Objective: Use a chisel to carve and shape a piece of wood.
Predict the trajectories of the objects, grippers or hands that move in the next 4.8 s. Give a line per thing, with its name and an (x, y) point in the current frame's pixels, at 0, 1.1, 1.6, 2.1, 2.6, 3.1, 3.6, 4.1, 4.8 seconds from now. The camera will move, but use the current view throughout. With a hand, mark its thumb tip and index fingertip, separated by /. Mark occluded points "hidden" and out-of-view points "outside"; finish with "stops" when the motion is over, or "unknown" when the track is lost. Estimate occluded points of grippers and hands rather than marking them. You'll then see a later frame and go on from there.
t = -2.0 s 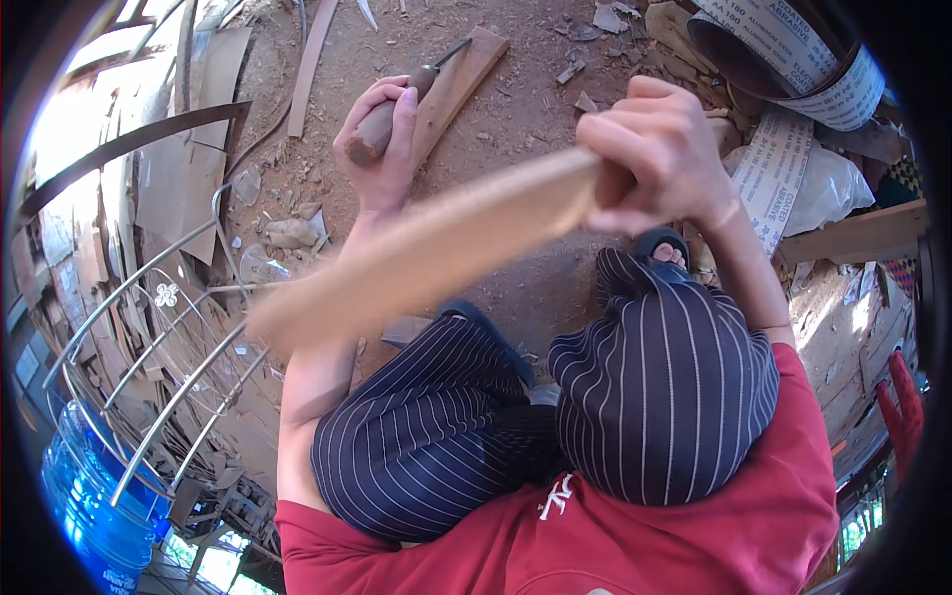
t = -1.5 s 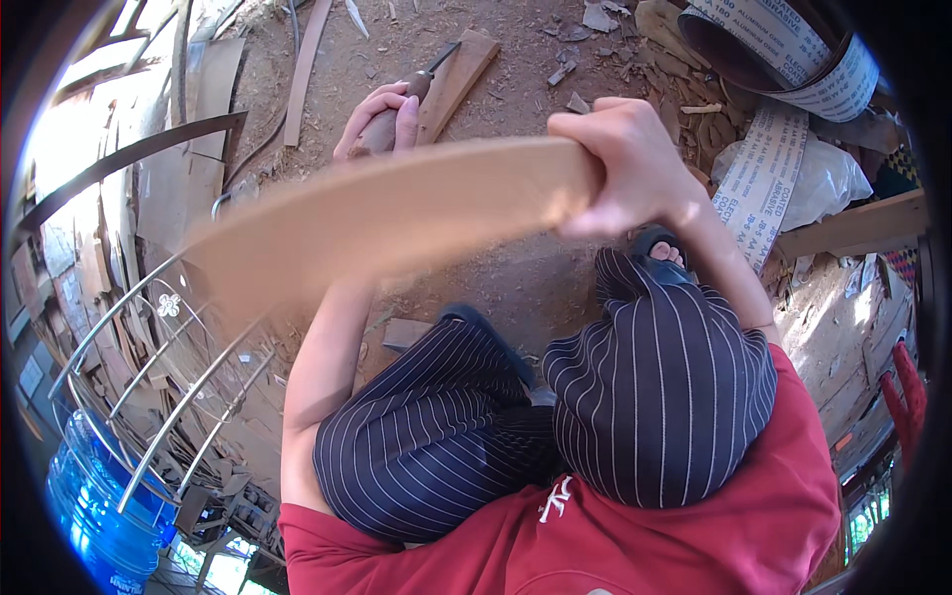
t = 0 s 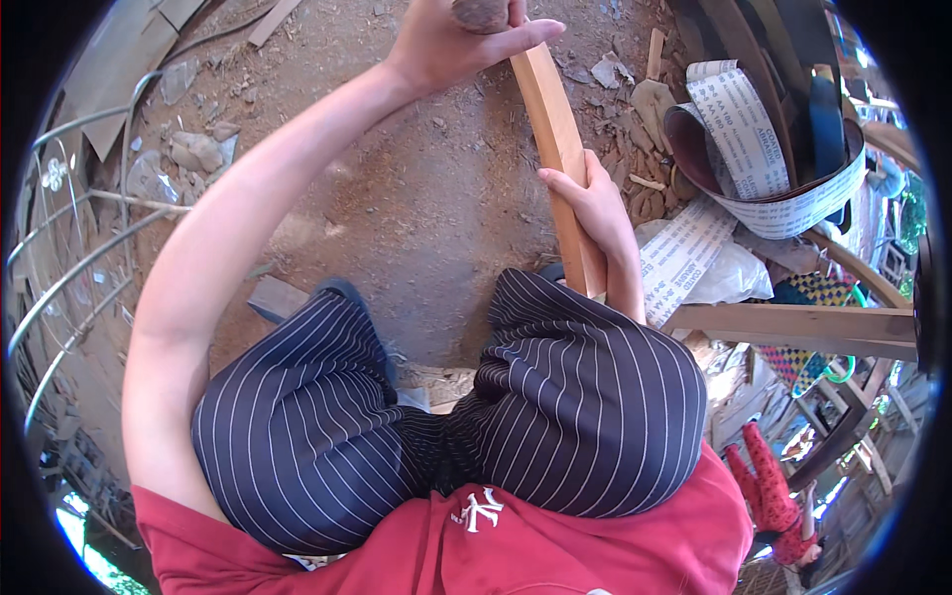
wooden-handled chisel: (480, 12) outside outside outside outside outside stops
thick curved wooden block: (559, 149) (674, 110) (668, 101) (745, 164) (773, 220) (704, 126) (654, 91) (691, 128) (675, 133)
left hand: (548, 20)/(518, 25) (588, 27)/outside (596, 35)/(586, 16) (593, 16)/(584, 0) outside (591, 19)/(582, 1) (585, 19)/outside (583, 12)/outside (587, 16)/outside
right hand: (544, 173)/(564, 167) (618, 160)/(649, 136) (624, 164)/(647, 158) (662, 169)/(674, 161) (759, 279)/(719, 192) (651, 150)/(665, 141) (611, 147)/(639, 140) (655, 144)/(668, 135) (627, 150)/(641, 130)

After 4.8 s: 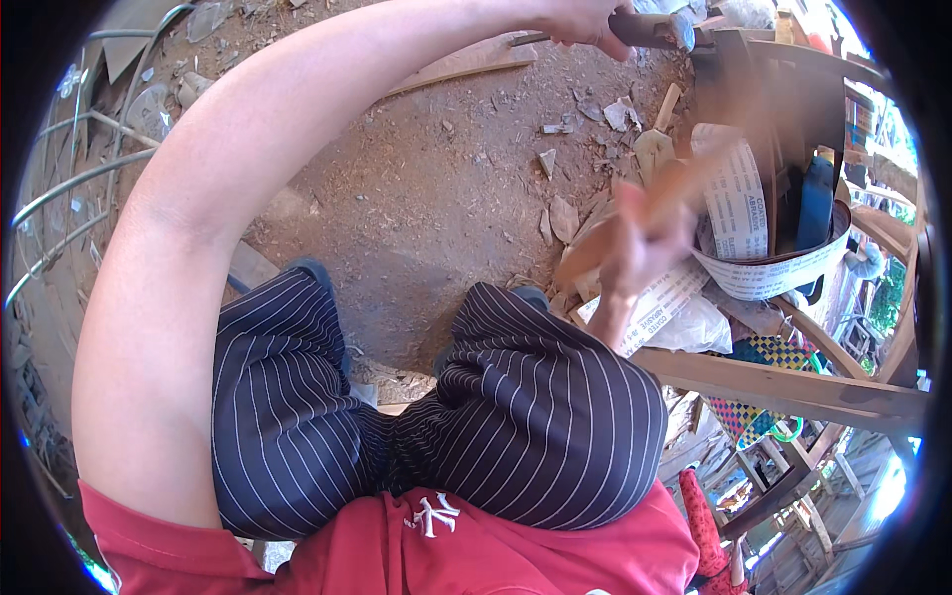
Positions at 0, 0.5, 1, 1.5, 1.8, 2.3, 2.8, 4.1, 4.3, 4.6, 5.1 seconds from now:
wooden-handled chisel: (631, 28) (610, 14) (613, 10) (614, 7) (610, 7) (571, 5) (547, 14) (476, 0) outside outside (363, 0)
thick curved wooden block: (677, 186) (669, 152) (769, 254) (769, 252) (732, 200) (761, 244) (746, 203) (754, 95) (795, 87) (619, 3) (603, 30)
left hand: (620, 56)/(611, 34) (596, 42)/(587, 19) (609, 37)/(590, 13) (599, 40)/(586, 17) (599, 37)/(586, 12) (625, 17)/outside (613, 16)/outside outside outside outside outside
right hand: (629, 192)/(643, 176) (622, 171)/(654, 163) (754, 222)/(744, 207) (735, 212)/(754, 197) (705, 190)/(719, 172) (753, 223)/(766, 196) (718, 185)/(737, 166) (711, 110)/(744, 90) unknown

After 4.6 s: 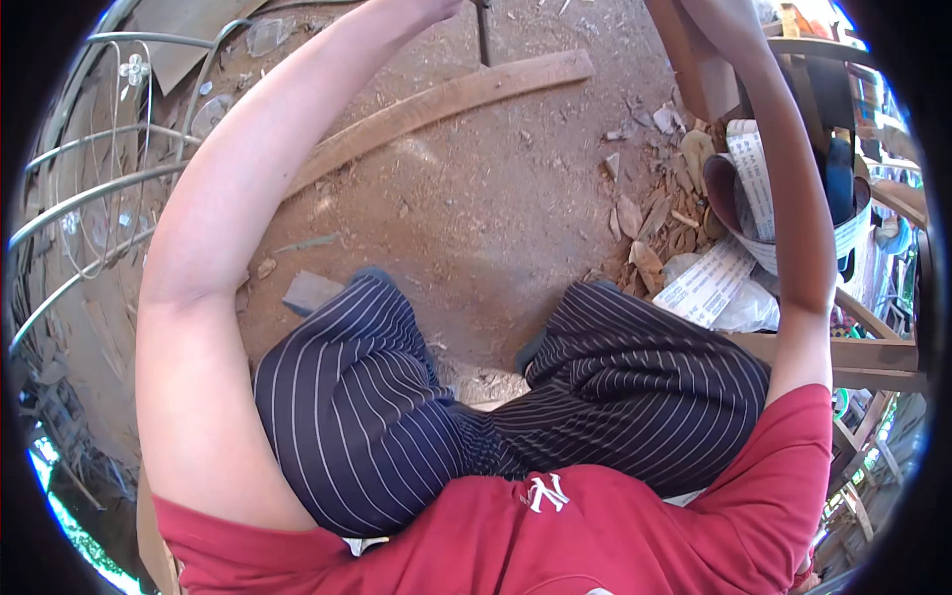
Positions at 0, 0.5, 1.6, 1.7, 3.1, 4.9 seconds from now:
wooden-handled chisel: (482, 22) (470, 27) (476, 9) (481, 13) (479, 63) (472, 50)
thick curved wooden block: (684, 45) (673, 64) (576, 21) (584, 25) (668, 97) hidden
left hand: outside outside (537, 12)/(523, 16) (538, 12)/(526, 13) (519, 21)/(498, 30) (491, 19)/(481, 16)
right hand: outside outside (630, 49)/(644, 11) (612, 67)/(631, 28) (602, 58)/(623, 12) unknown

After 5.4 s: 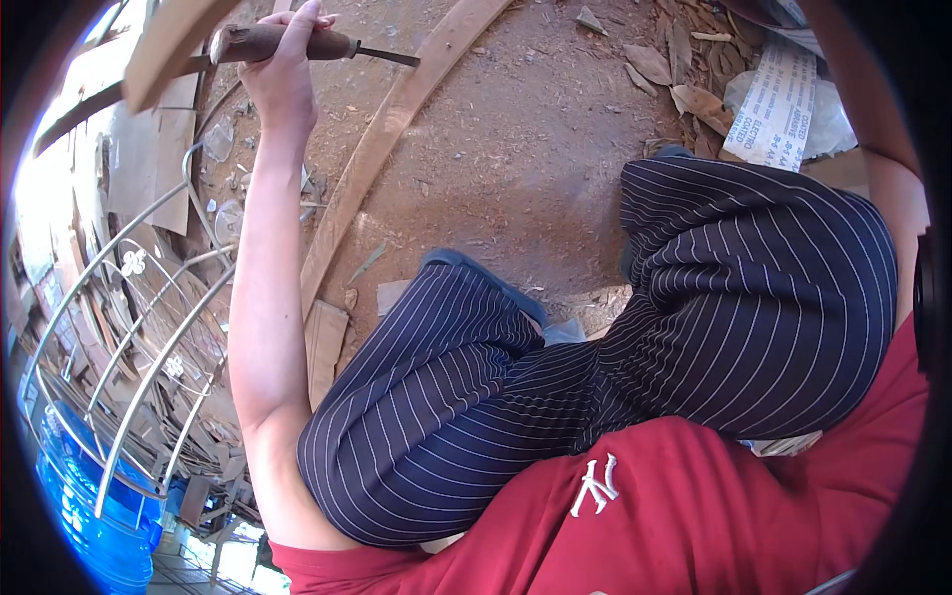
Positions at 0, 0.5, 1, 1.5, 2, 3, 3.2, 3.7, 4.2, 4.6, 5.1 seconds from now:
wooden-handled chisel: (312, 45) (246, 98) (336, 127) (346, 135) (358, 136) (361, 134) (361, 136) hidden hidden hidden hidden
thick curved wooden block: hidden hidden outside outside outside outside (436, 3) (399, 98) (431, 29) (385, 64) (401, 54)
left hand: (307, 12)/(297, 22) (211, 91)/(215, 74) (379, 119)/(316, 110) (389, 131)/(324, 131) (393, 138)/(327, 143) (393, 95)/(365, 99) (390, 94)/(369, 93) (397, 120)/(363, 94) (399, 117)/(370, 106) (394, 120)/(369, 106) (379, 107)/(350, 97)

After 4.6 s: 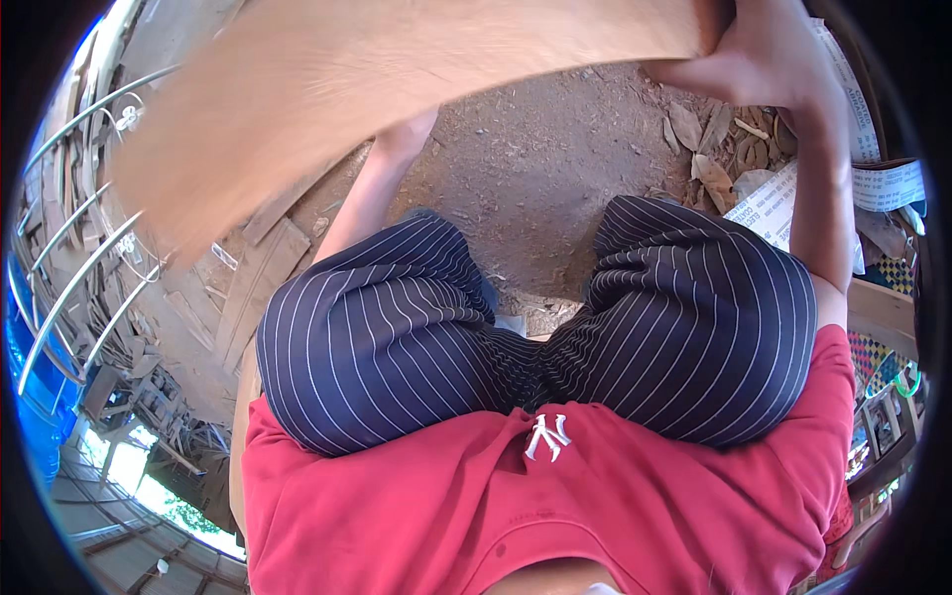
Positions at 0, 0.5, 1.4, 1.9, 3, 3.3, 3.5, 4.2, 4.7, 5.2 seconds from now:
wooden-handled chisel: hidden hidden hidden (357, 99) (386, 85) (395, 77) (401, 71) (389, 12) outside outside
thick curved wooden block: (491, 37) (498, 33) (502, 11) outside outside (476, 23) hidden (600, 23) (589, 29) (593, 32)
left hand: (438, 81)/(421, 59) (434, 64)/(412, 44) (426, 55)/(403, 38) (415, 58)/(399, 44) (442, 61)/(434, 54) (414, 62)/(402, 55) (437, 55)/(422, 47) (368, 16)/outside outside outside
right hand: (638, 50)/outside (611, 41)/(624, 2) (584, 38)/outside (601, 43)/outside (628, 76)/(602, 24) (596, 74)/(582, 16) outside (595, 52)/(620, 38) (586, 61)/(613, 53) (587, 58)/(614, 45)

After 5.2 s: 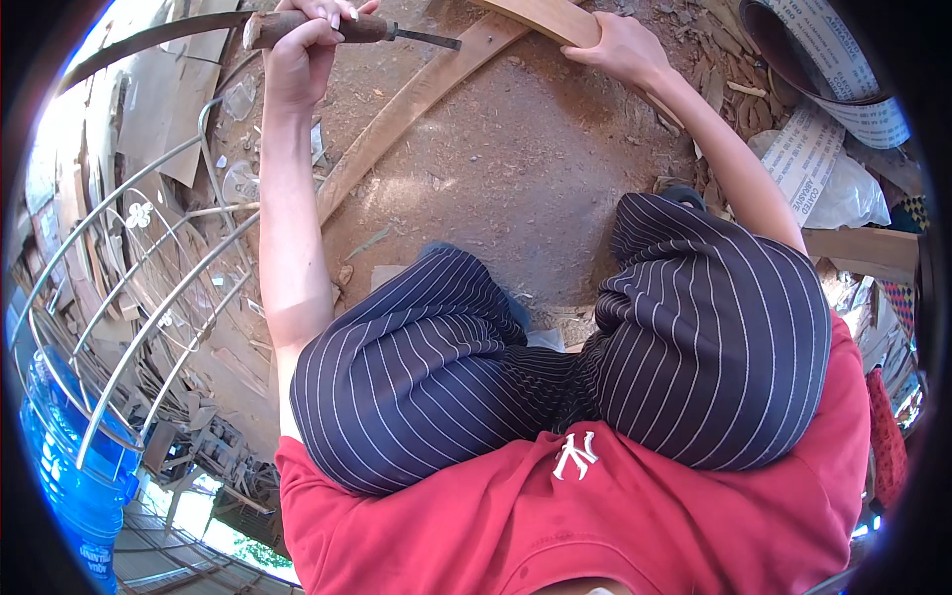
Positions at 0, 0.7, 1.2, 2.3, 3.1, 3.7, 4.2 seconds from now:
thick curved wooden block: (568, 22) (562, 21) (562, 21) (561, 22) (561, 23) outside hidden
left hand: (323, 36)/(307, 22) (329, 41)/(310, 27) (333, 38)/(313, 25) (325, 49)/(302, 38) (325, 49)/(302, 38) (358, 29)/(338, 26) (375, 20)/(360, 14)
right hand: (569, 52)/(594, 31) (570, 53)/(594, 31) (571, 53)/(594, 32) (571, 51)/(592, 29) (571, 58)/(595, 40) outside unknown

